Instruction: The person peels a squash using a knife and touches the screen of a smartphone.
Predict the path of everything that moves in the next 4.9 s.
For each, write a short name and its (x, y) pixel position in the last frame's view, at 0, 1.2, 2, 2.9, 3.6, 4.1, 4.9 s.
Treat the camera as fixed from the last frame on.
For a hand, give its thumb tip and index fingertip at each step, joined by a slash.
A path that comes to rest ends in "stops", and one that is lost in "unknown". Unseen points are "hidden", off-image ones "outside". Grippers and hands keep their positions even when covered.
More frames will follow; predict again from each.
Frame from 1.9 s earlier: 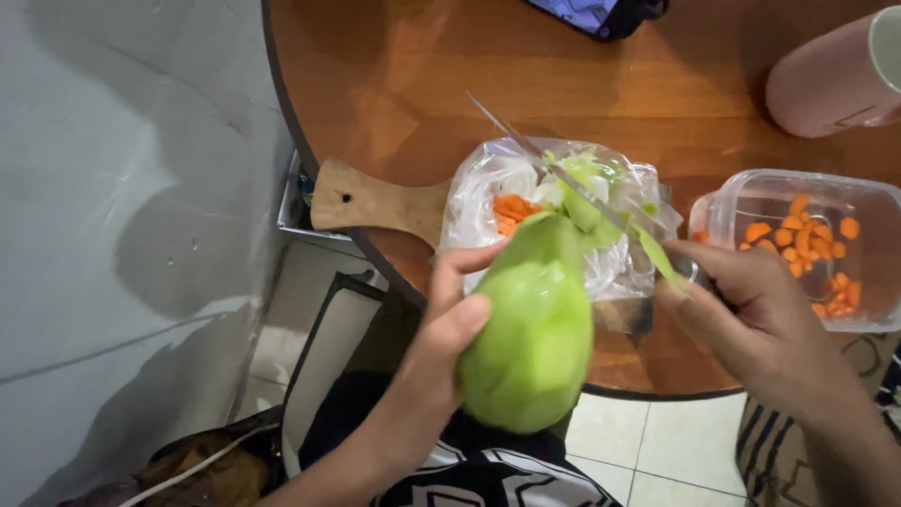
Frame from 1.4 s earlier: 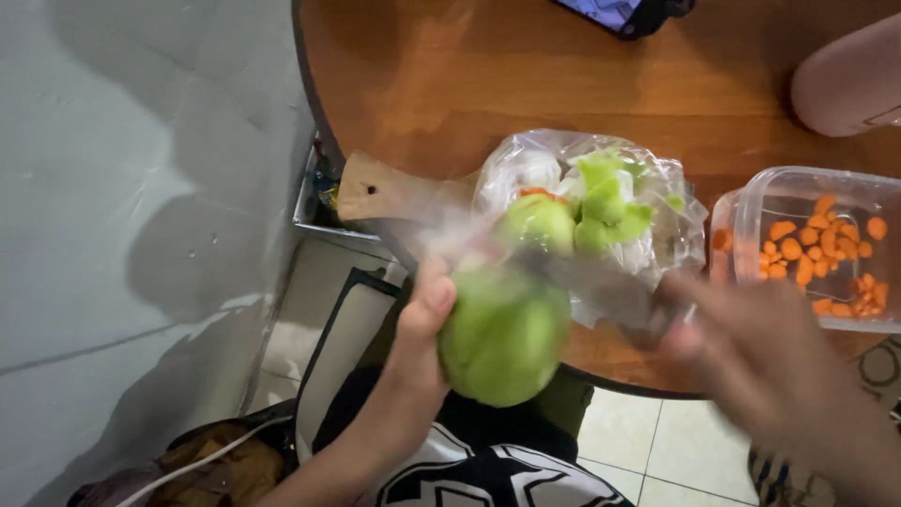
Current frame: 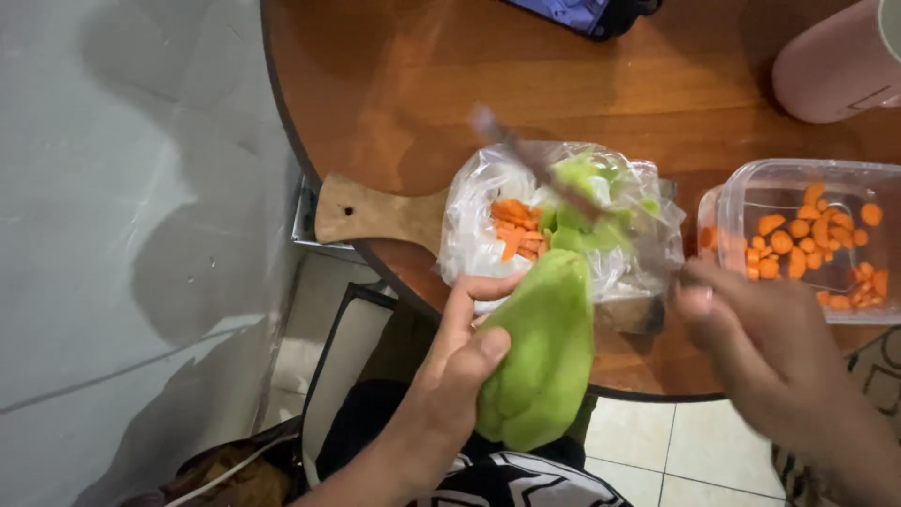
green chayote squash: (538, 352) (599, 369) (563, 306) (557, 336) (564, 312) (455, 337) (451, 330)
steel kitchen knife: (605, 223) (571, 242) (542, 340) (558, 263) (607, 235) (661, 105) (636, 261)
clear plastic bag of peelings: (560, 218) (560, 218) (560, 218) (560, 218) (560, 218) (559, 216) (568, 324)
left hand: (501, 338)/(520, 290) (607, 448)/(572, 311) (593, 373)/(549, 265) (589, 396)/(538, 293) (569, 396)/(534, 279) (386, 383)/(460, 282) (391, 326)/(448, 290)
right hand: (687, 300)/(686, 325) (652, 288)/(673, 322) (657, 368)/(666, 364) (649, 308)/(681, 345) (665, 269)/(668, 324) (638, 214)/(671, 204) (641, 330)/(686, 326)

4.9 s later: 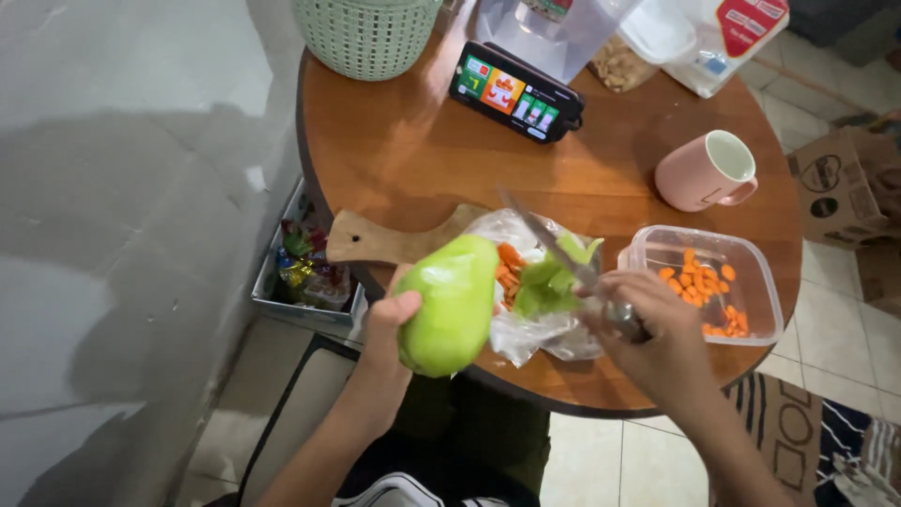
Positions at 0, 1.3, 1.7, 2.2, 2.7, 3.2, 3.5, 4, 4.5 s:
green chayote squash: (449, 306) (455, 292) (451, 278) (444, 314) (442, 315) (452, 325) (445, 331) (417, 349) (414, 351)
steel kitchen knife: (573, 268) (544, 326) (591, 399) (664, 210) (693, 168) (639, 199) (674, 246) (704, 304) (710, 292)
left hand: (411, 292)/(445, 282) (393, 274)/(488, 260) (390, 265)/(481, 239) (384, 299)/(475, 279) (403, 311)/(480, 285) (400, 299)/(489, 283) (390, 304)/(476, 287) (354, 329)/(451, 296) (350, 333)/(447, 300)
right hand: (577, 316)/(606, 310) (536, 362)/(570, 399) (622, 467)/(624, 485) (633, 295)/(643, 293) (619, 257)/(664, 265) (592, 281)/(598, 278) (680, 301)/(682, 311) (736, 340)/(775, 359) (755, 341)/(771, 345)

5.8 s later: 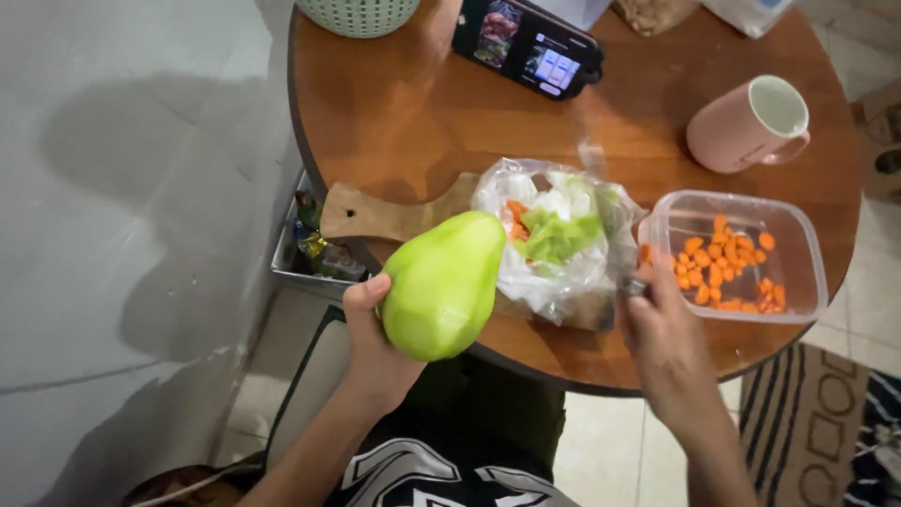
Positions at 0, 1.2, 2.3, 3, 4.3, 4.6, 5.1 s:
green chayote squash: (442, 287) (424, 157) (395, 140) stops
steel kitchen knife: (617, 239) (572, 269) stops
left hand: (374, 276)/(437, 266) (368, 155)/(410, 144) (338, 139)/(389, 131) stops
right hand: (637, 301)/(629, 270) (749, 149)/(741, 169) (527, 136)/(509, 73) stops

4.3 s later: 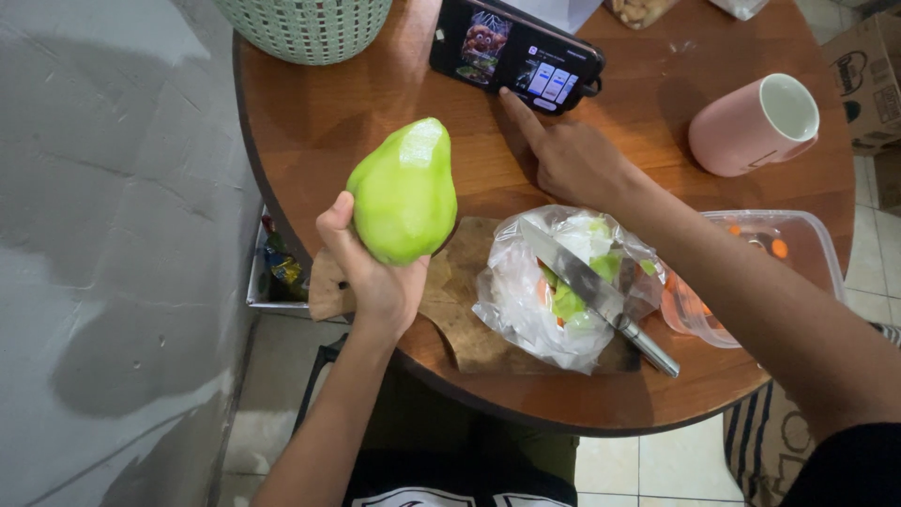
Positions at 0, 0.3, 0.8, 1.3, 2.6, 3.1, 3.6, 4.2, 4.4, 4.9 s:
green chayote squash: (404, 193) (404, 193) (404, 193) (401, 192) (400, 177) (439, 199) (586, 347) (513, 339) (464, 345) (475, 357)
steel kitchen knife: (598, 294) (598, 294) (598, 294) (598, 294) (591, 277) (573, 258) (671, 255) (616, 238) (569, 257) (571, 257)
left hand: (336, 202)/(397, 176) (336, 201)/(397, 176) (336, 202)/(397, 179) (333, 202)/(393, 179) (328, 185)/(378, 157) (354, 249)/(410, 189) (571, 427)/(557, 294) (441, 381)/(479, 280) (368, 386)/(434, 289) (386, 387)/(450, 303)
right hand: (540, 156)/(513, 83) (537, 157)/(512, 85) (541, 157)/(515, 85) (541, 157)/(511, 85) (677, 364)/(684, 344) (642, 344)/(662, 318) (719, 347)/(696, 335) (654, 330)/(645, 342) (617, 351)/(624, 340) (615, 355)/(631, 337)

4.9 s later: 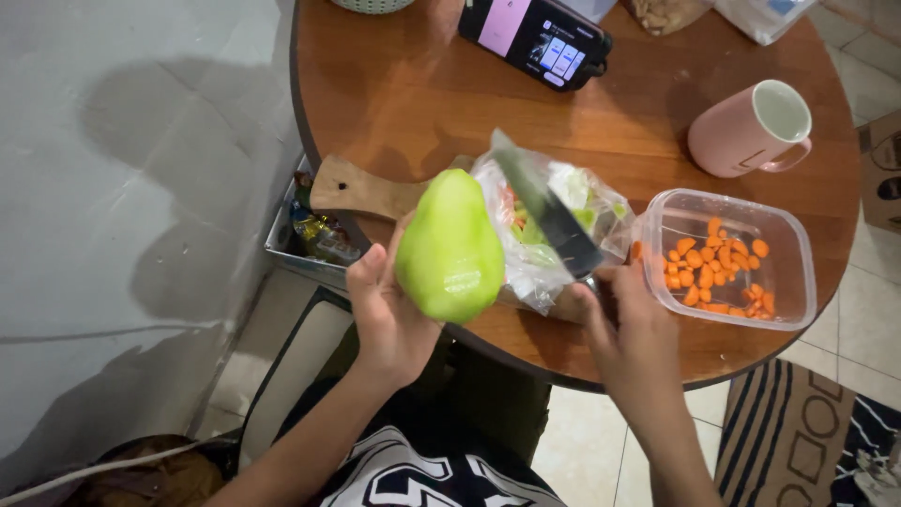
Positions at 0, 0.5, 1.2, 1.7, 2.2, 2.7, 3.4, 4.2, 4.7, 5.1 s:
green chayote squash: (450, 248) (460, 242) (428, 256) (383, 253) (486, 253) (579, 254) (567, 243) (530, 241) (524, 252) (467, 225)
steel kitchen knife: (563, 235) (544, 262) (616, 273) (550, 247) (656, 212) (688, 236) (618, 239) (632, 242) (597, 245) (566, 251)
left hand: (370, 242)/(439, 206) (375, 233)/(459, 198) (325, 244)/(431, 200) (290, 239)/(391, 201) (427, 243)/(466, 258) (508, 263)/(551, 208) (501, 269)/(524, 211) (442, 235)/(524, 207) (492, 259)/(518, 209) (383, 214)/(454, 207)
right hand: (578, 292)/(597, 282) (572, 310)/(562, 322) (630, 288)/(600, 299) (561, 297)/(588, 281) (661, 274)/(621, 295) (688, 291)/(644, 295) (630, 295)/(612, 265) (634, 292)/(608, 297) (602, 298)/(590, 309) (573, 301)/(593, 293)

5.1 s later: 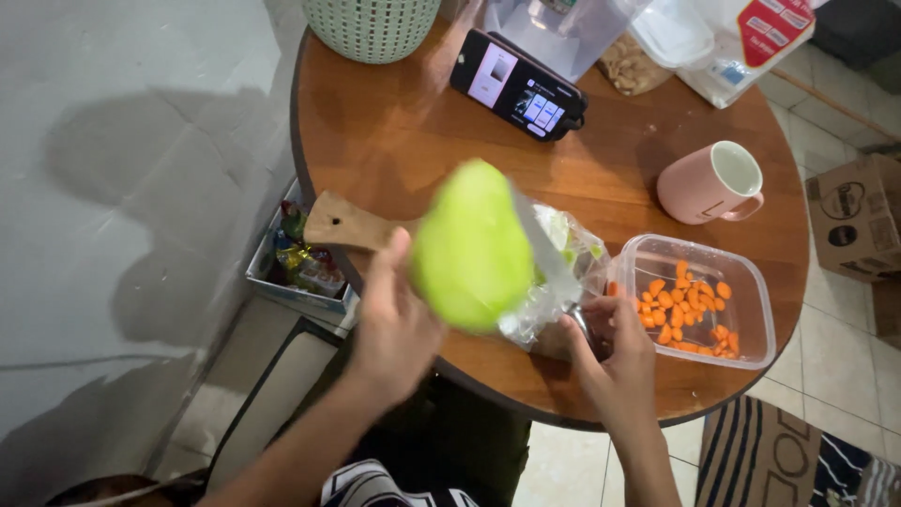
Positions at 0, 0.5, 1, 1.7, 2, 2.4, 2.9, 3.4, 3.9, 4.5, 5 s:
green chayote squash: (473, 249) (405, 121) (402, 137) (401, 133) stops
steel kitchen knife: (558, 275) (536, 274) stops
left hand: (395, 238)/(460, 233) (350, 124)/(395, 108) (347, 134)/(389, 115) (344, 130)/(388, 113) stops
right hand: (565, 322)/(583, 314) (604, 309)/(604, 297) (510, 146)/(497, 121) (495, 162)/(482, 101) (492, 155)/(483, 94) (501, 152)/(488, 88) (501, 156)/(501, 148) (504, 141)/(485, 96) (497, 138)/(481, 83) (501, 150)/(489, 102) (496, 149)/(484, 99)

